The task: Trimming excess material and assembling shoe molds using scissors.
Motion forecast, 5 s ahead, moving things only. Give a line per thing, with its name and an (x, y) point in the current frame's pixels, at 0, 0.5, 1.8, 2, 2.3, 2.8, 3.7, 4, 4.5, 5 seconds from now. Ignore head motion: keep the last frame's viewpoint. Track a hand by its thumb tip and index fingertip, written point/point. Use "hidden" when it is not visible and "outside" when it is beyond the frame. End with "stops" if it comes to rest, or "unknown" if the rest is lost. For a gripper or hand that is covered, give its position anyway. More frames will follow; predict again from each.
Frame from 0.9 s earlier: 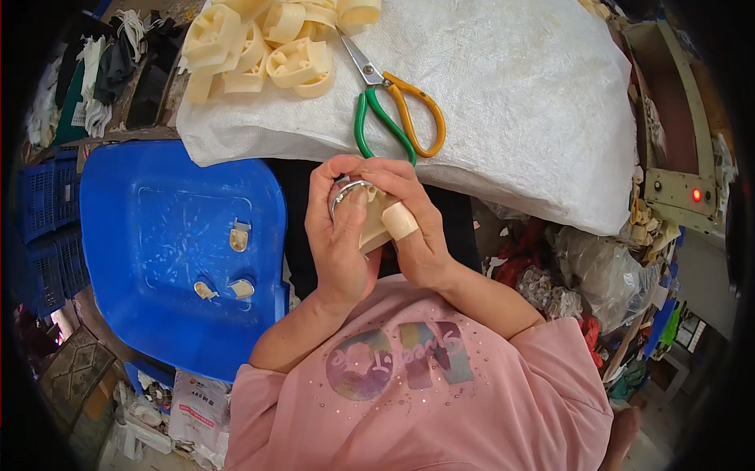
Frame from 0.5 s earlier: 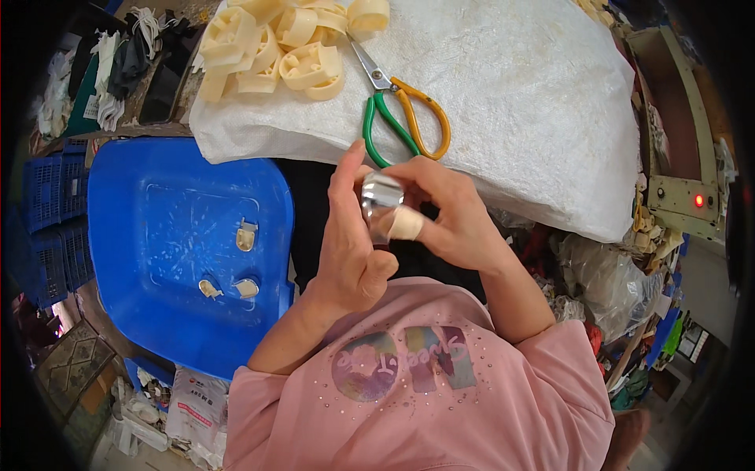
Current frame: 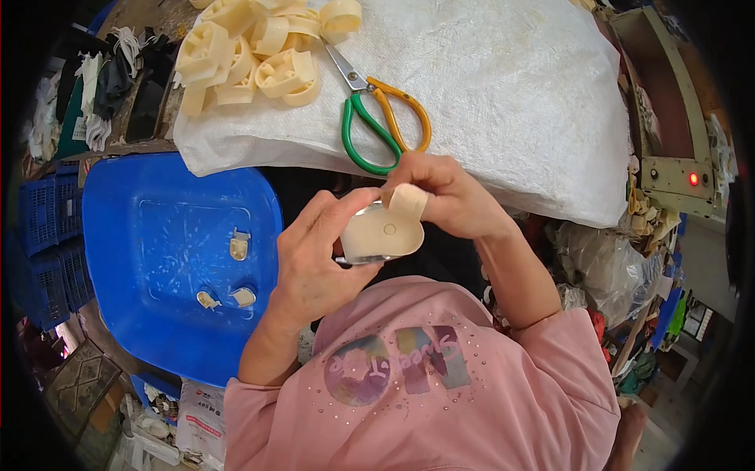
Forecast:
cream shoe heel mold with silver covering: (381, 233) (383, 216) (305, 202) (303, 205) (315, 191) (324, 194) (307, 188) (315, 199) (327, 201) (324, 189)
scissors with green and yellow handles: (370, 101) (370, 101) (368, 97) (378, 103) (464, 225) (420, 247) (453, 229) (457, 215) (459, 211) (465, 197)
left hand: (379, 244)/(374, 187) (395, 232)/(369, 188) (306, 236)/(292, 163) (312, 240)/(289, 170) (339, 216)/(297, 169) (350, 214)/(304, 171) (324, 217)/(282, 155) (332, 229)/(306, 168) (341, 229)/(322, 173) (344, 222)/(315, 164)
right hand: (389, 199)/(388, 205) (399, 186)/(376, 176) (390, 140)/(384, 100) (407, 145)/(390, 96) (434, 238)/(447, 172) (411, 281)/(398, 226) (452, 264)/(440, 194) (469, 237)/(448, 186) (485, 231)/(453, 183) (481, 216)/(459, 177)

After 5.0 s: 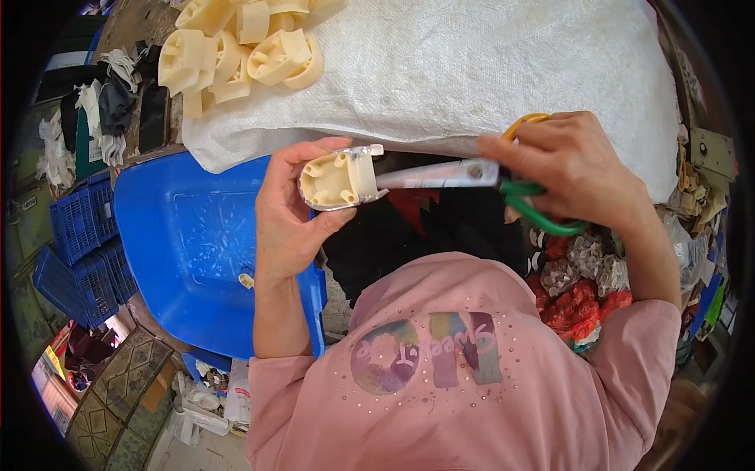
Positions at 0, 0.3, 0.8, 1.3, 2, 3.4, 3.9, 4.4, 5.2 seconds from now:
cream shoe heel mold with silver covering: (339, 178) (357, 136) (377, 106) (360, 104) (357, 105) (373, 109) stops
scissors with green and yellow handles: (500, 177) (521, 84) (535, 66) (474, 58) (453, 25) outside (430, 19) (450, 9) (499, 61)
left hand: (363, 212)/(327, 151) (386, 160)/(338, 107) (365, 135)/(361, 83) (354, 134)/(351, 82) (354, 135)/(349, 83) (361, 138)/(359, 90) (361, 137)/(360, 87) (366, 137)/(361, 88) (377, 129)/(358, 92)
right hand: (521, 197)/(493, 153) (542, 153)/(526, 75) (503, 105)/(506, 30) (466, 91)/(463, 27) (434, 46)/outside (417, 2)/outside (423, 48)/outside (436, 41)/outside (472, 107)/(465, 20)

